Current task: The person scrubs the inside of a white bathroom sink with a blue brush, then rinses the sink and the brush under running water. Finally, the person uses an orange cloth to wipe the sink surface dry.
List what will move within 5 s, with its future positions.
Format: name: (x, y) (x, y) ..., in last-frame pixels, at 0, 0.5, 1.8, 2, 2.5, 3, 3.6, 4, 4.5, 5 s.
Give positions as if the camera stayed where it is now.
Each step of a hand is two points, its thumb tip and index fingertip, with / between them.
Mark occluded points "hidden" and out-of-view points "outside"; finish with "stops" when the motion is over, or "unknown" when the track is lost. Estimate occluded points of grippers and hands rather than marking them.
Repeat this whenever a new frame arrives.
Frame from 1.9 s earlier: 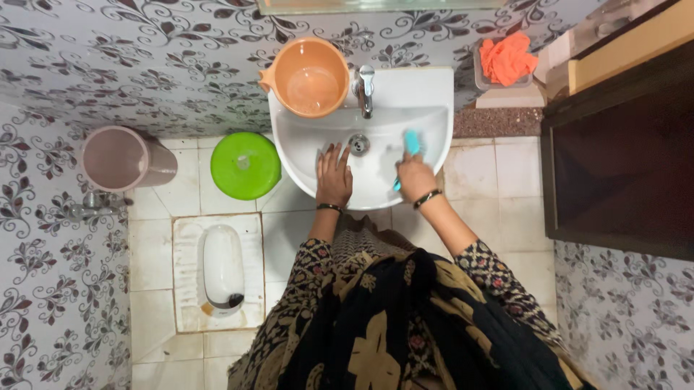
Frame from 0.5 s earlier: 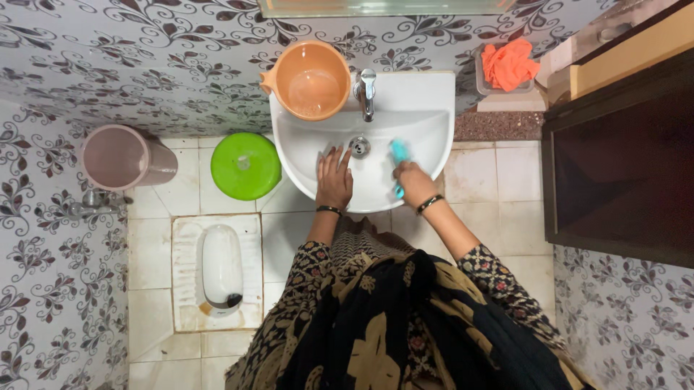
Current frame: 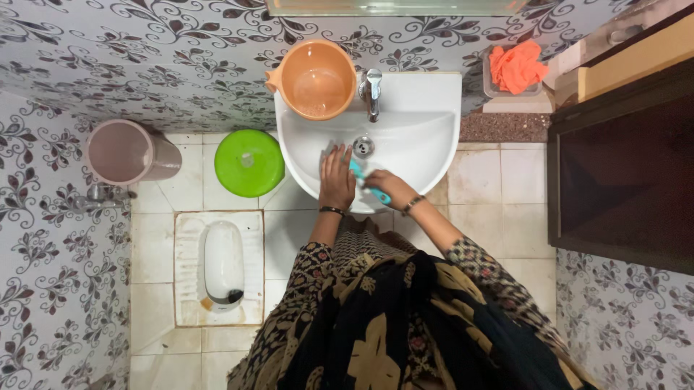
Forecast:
turquoise scrub brush: (369, 183) (404, 158) (379, 187) (410, 158) (385, 182) (378, 179) (402, 152) (397, 164) (400, 169) (386, 184)
right hand: (379, 192)/(365, 188) (406, 170)/(395, 167) (389, 197)/(377, 194) (412, 177)/(405, 169) (394, 192)/(382, 188) (385, 184)/(375, 181) (410, 168)/(400, 159) (395, 179)/(393, 173) (402, 189)/(398, 178) (394, 189)/(387, 186)

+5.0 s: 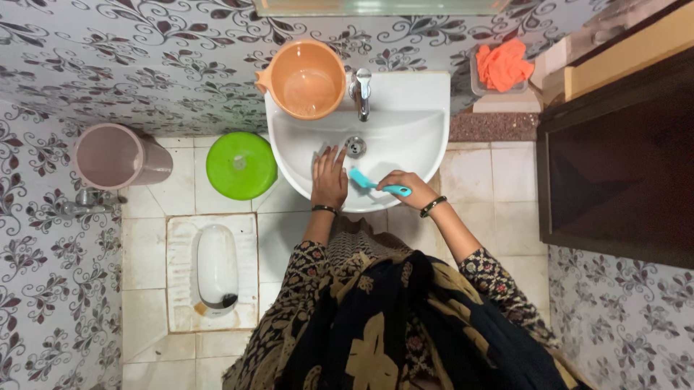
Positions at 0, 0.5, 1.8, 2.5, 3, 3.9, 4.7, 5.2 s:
turquoise scrub brush: (380, 185) (404, 163) (399, 172) (406, 163) (392, 182) (406, 167) (390, 185) (405, 163)
right hand: (388, 190)/(380, 188) (408, 179)/(401, 171) (406, 182)/(395, 177) (411, 174)/(404, 173) (401, 187)/(389, 185) (412, 178)/(403, 175) (401, 197)/(389, 189) (409, 175)/(403, 172)

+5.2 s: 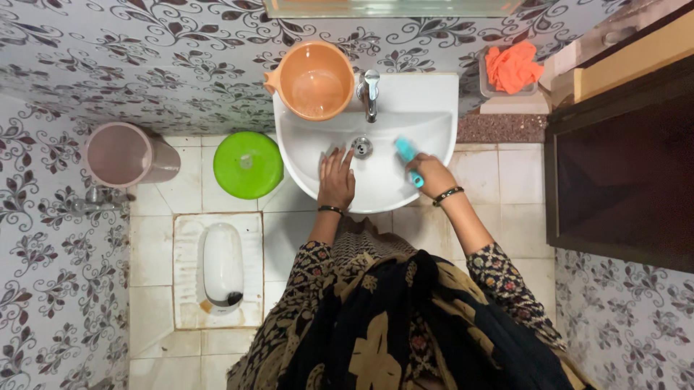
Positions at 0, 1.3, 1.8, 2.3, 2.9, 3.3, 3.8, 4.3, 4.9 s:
turquoise scrub brush: (410, 163) (401, 164) (408, 157) (392, 171) (411, 160) (413, 157) (386, 184) (403, 173) (333, 94)
right hand: (414, 174)/(408, 172) (406, 168)/(398, 164) (415, 158)/(407, 155) (400, 184)/(389, 176) (409, 183)/(403, 175) (414, 176)/(407, 169) (400, 192)/(388, 187) (409, 183)/(398, 175) (357, 126)/(343, 120)

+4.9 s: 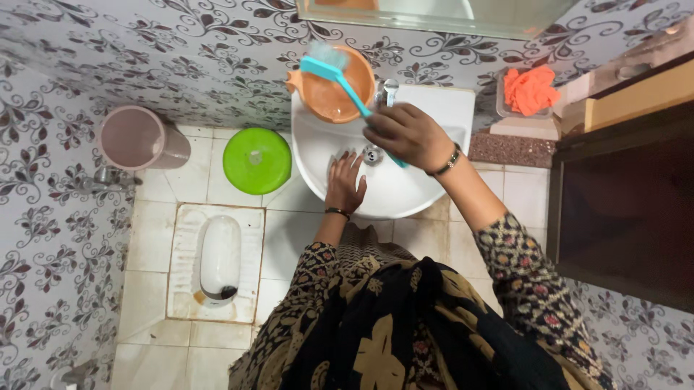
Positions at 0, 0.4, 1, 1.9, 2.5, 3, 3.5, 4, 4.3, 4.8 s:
turquoise scrub brush: (358, 104) (329, 80) stops
orange cloth: (530, 90) (530, 90) (530, 90) (530, 90) (531, 82) (401, 174) (374, 156) (374, 156) (374, 156) (370, 153)
left hand: (363, 177)/(361, 155) (364, 176)/(360, 154) (363, 177)/(358, 154) (362, 175)/(361, 154) (383, 133)/(378, 117) (392, 112)/(389, 117) (395, 105)/(405, 116) (390, 115)/(391, 108) (391, 137)/(392, 127) (381, 132)/(386, 133)
right hand: (380, 137)/(367, 131) (348, 106)/(342, 101) (354, 106)/(342, 97) (434, 94)/(423, 79) (540, 85)/(548, 74) (415, 165)/(413, 157) (400, 133)/(394, 133) (388, 118)/(376, 120) (382, 120)/(377, 124) (382, 142)/(383, 143)

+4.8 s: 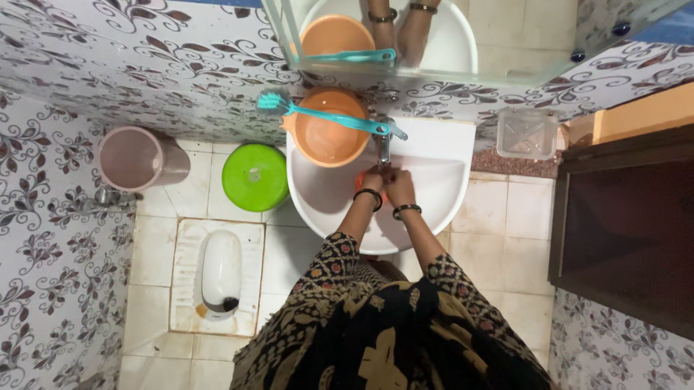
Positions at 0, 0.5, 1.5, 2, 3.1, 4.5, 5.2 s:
orange cloth: (370, 184) (378, 176) (429, 141) (419, 197) (346, 223) (371, 203) (394, 181)
left hand: (382, 163)/(388, 163) (367, 172)/(366, 162) (389, 169)/(390, 160) (386, 172)/(388, 162) (337, 194)/(340, 188) (364, 198)/(362, 186) (379, 160)/(385, 161)
right hand: (383, 174)/(384, 173) (392, 166)/(381, 162) (427, 146)/(431, 132) (410, 214)/(425, 196) (337, 226)/(335, 218) (374, 202)/(371, 182) (394, 167)/(379, 161)

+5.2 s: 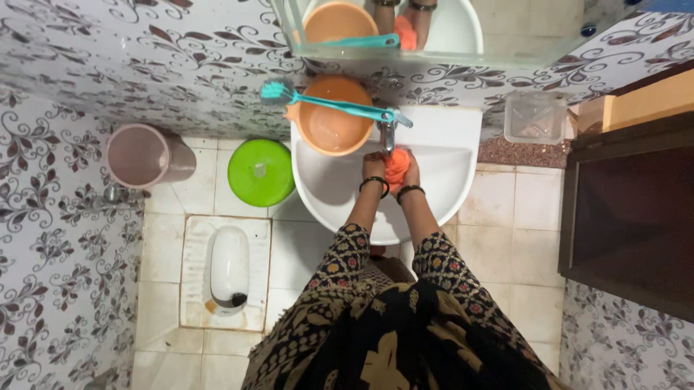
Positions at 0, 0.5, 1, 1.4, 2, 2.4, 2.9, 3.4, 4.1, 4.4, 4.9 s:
orange cloth: (397, 166) (373, 164) (411, 122) (442, 132) (388, 219) (409, 203) (345, 166) (396, 220) (449, 166) (350, 191) (374, 169)
left hand: (382, 146)/(387, 147) (371, 141)/(380, 139) (388, 146)/(383, 139) (388, 155)/(384, 142) (389, 167)/(388, 149) (365, 172)/(368, 167) (329, 179)/(331, 167) (344, 181)/(349, 170) (370, 186)/(375, 180) (371, 183)/(376, 177) (366, 164)/(369, 156)
right hand: (397, 151)/(382, 146) (378, 152)/(372, 147) (411, 140)/(417, 118) (435, 142)/(453, 123) (379, 229)/(382, 221) (413, 214)/(420, 204) (324, 176)/(327, 151) (398, 233)/(398, 229) (438, 188)/(442, 175) (358, 215)/(351, 211) (374, 150)/(368, 156)

